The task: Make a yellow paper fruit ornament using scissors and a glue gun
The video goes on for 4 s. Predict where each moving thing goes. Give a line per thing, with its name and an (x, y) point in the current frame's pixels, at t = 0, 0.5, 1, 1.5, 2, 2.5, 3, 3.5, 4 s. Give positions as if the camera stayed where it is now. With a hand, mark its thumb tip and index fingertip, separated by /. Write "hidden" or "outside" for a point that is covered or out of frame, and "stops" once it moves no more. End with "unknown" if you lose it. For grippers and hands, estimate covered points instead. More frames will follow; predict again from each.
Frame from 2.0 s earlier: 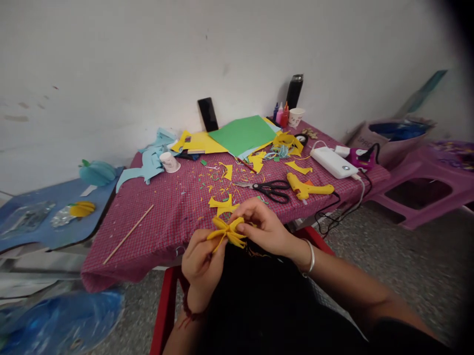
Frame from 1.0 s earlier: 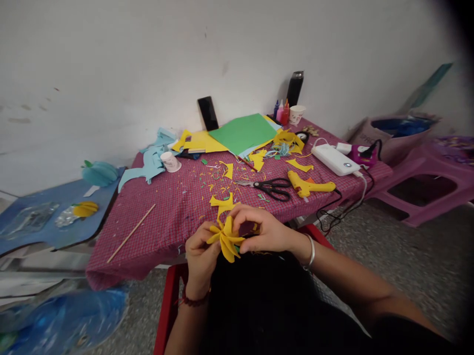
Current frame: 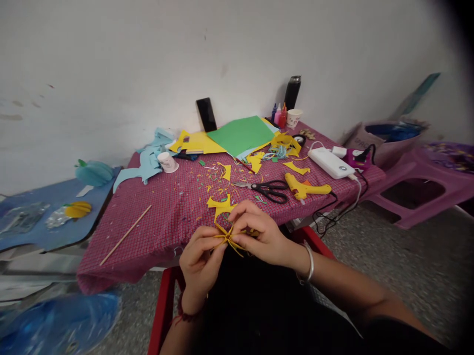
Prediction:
yellow paper fruit ornament: (229, 238) (229, 244) (229, 239) (219, 232) (224, 236) (229, 241) (229, 239) (227, 240) (226, 235)
left hand: (223, 245)/(226, 245) (225, 243)/(226, 247) (219, 240)/(221, 241) (210, 237)/(212, 237) (220, 247)/(226, 244) (224, 247)/(230, 247) (202, 267)/(194, 248) (217, 243)/(215, 245) (219, 247)/(225, 249)
right hand: (233, 237)/(235, 241) (235, 242)/(236, 248) (237, 240)/(238, 240) (232, 249)/(228, 242) (233, 240)/(236, 246) (232, 241)/(233, 245) (240, 238)/(238, 245) (236, 239)/(234, 245) (236, 235)/(233, 238)

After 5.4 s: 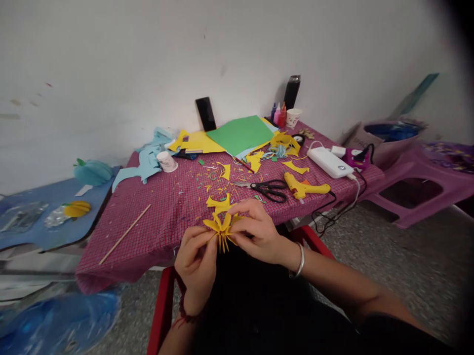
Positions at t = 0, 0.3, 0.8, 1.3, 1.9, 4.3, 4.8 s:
yellow paper fruit ornament: (222, 231) (220, 227) (234, 213) (239, 210) (235, 211) hidden hidden
left hand: (213, 237)/(216, 237) (211, 235)/(213, 233) (223, 208)/(218, 200) (224, 197)/(230, 207) (225, 206)/(223, 215) unknown
right hand: (232, 230)/(230, 234) (233, 223)/(231, 229) (240, 200)/(241, 195) (239, 202)/(243, 197) (241, 212)/(241, 198) (257, 191)/(253, 193) (352, 166)/(345, 167)

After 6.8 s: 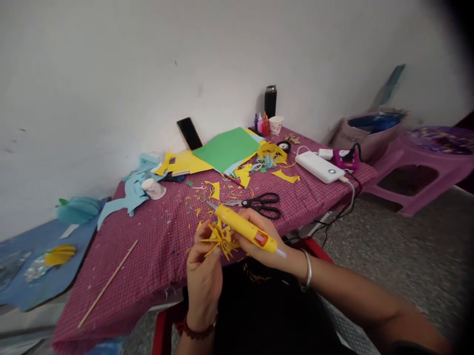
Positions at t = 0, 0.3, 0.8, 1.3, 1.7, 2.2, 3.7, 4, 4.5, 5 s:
yellow paper fruit ornament: (220, 240) (222, 242) (213, 248) (203, 247) (204, 249) (205, 250) (204, 255) stops
yellow glue gun: (246, 229) (247, 227) (264, 229) (260, 246) (258, 249) (260, 254) (257, 272) (256, 276) stops
left hand: (218, 246)/(215, 251) (217, 248)/(213, 250) (208, 254)/(204, 258) (199, 251)/(195, 255) (201, 251)/(197, 256) (203, 254)/(197, 257) (199, 254)/(197, 255) (199, 253)/(198, 255) (203, 255)/(201, 256) (197, 259)/(195, 259)
right hand: (235, 237)/(240, 233) (235, 238)/(241, 232) (249, 248)/(254, 236) (253, 268)/(257, 255) (253, 270)/(257, 256) (252, 270)/(257, 259) (249, 280)/(255, 270) (246, 279)/(251, 271) (246, 272)/(252, 270) (245, 272)/(252, 269)

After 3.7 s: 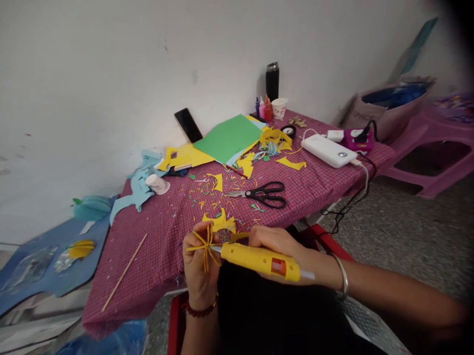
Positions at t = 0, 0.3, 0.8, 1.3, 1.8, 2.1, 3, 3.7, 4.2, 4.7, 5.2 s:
yellow paper fruit ornament: (207, 248) (207, 247) (209, 248) (206, 249) (204, 252) (206, 253) (205, 256) (202, 256) (202, 253) (194, 254) (197, 255)
yellow glue gun: (260, 262) (259, 266) (260, 266) (260, 266) (258, 271) stops
left hand: (201, 247)/(200, 248) (202, 245)/(201, 247) (206, 247)/(204, 248) (199, 252)/(199, 251) (199, 253)/(197, 254) (201, 255)/(201, 256) (195, 259)/(197, 257) (191, 254)/(198, 253) (193, 255)/(196, 252) (187, 255)/(186, 256) (191, 253)/(191, 255)
right hand: (252, 270)/(258, 260) (250, 269)/(254, 261) (249, 263)/(256, 260) (249, 262)/(256, 259) (248, 263)/(256, 263) (249, 262)/(256, 262) (250, 260)/(255, 263) (249, 263)/(255, 265) stops

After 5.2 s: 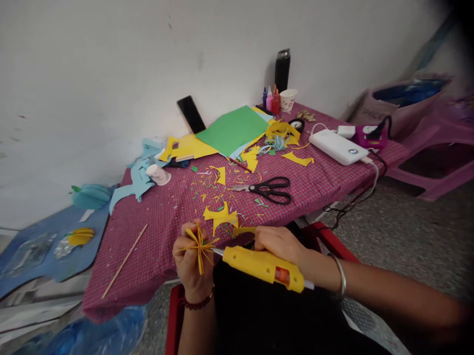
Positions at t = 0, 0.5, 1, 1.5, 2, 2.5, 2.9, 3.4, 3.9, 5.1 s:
yellow paper fruit ornament: (200, 248) (205, 245) (207, 247) (207, 247) (209, 244) (192, 243) (188, 246) (192, 254) (209, 249) (215, 252)
yellow glue gun: (263, 268) (263, 268) (262, 268) (262, 266) (260, 249) (291, 168) (284, 176) (288, 181) stops
left hand: (194, 246)/(194, 248) (200, 246)/(199, 246) (204, 247)/(202, 248) (198, 248)/(201, 246) (197, 241)/(204, 239) (179, 241)/(182, 233) (176, 240)/(180, 235) (185, 254)/(187, 254) (204, 252)/(205, 256) (208, 256)/(210, 262)
right hand: (251, 258)/(257, 257) (252, 259)/(259, 257) (252, 259)/(259, 259) (251, 261)/(258, 258) (256, 273)/(256, 260) (298, 176)/(290, 169) (291, 177)/(281, 178) (201, 253)/(197, 256) (208, 247)/(206, 249) (216, 256)/(214, 258)

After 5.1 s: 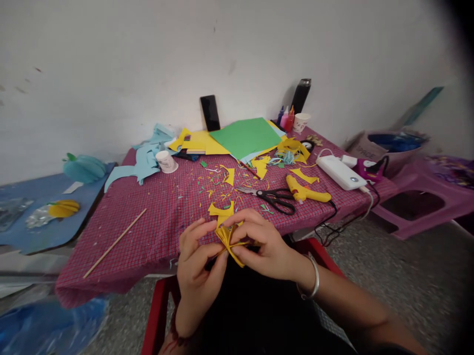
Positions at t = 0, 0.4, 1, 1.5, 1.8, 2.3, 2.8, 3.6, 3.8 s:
yellow paper fruit ornament: (230, 244) (231, 248) (232, 251) (229, 249) (231, 247) (232, 253) (232, 254) (235, 261) (238, 260)
left hand: (220, 248)/(224, 252) (221, 250)/(226, 252) (223, 251)/(228, 255) (220, 255)/(221, 253) (201, 258)/(202, 253) (223, 253)/(230, 257) (226, 256)/(234, 261) (227, 258)/(234, 267) (226, 256)/(233, 260)
right hand: (233, 247)/(232, 249) (235, 246)/(234, 250) (236, 250)/(235, 254) (237, 248)/(239, 252) (239, 246)/(240, 250) (236, 253)/(237, 255) stops

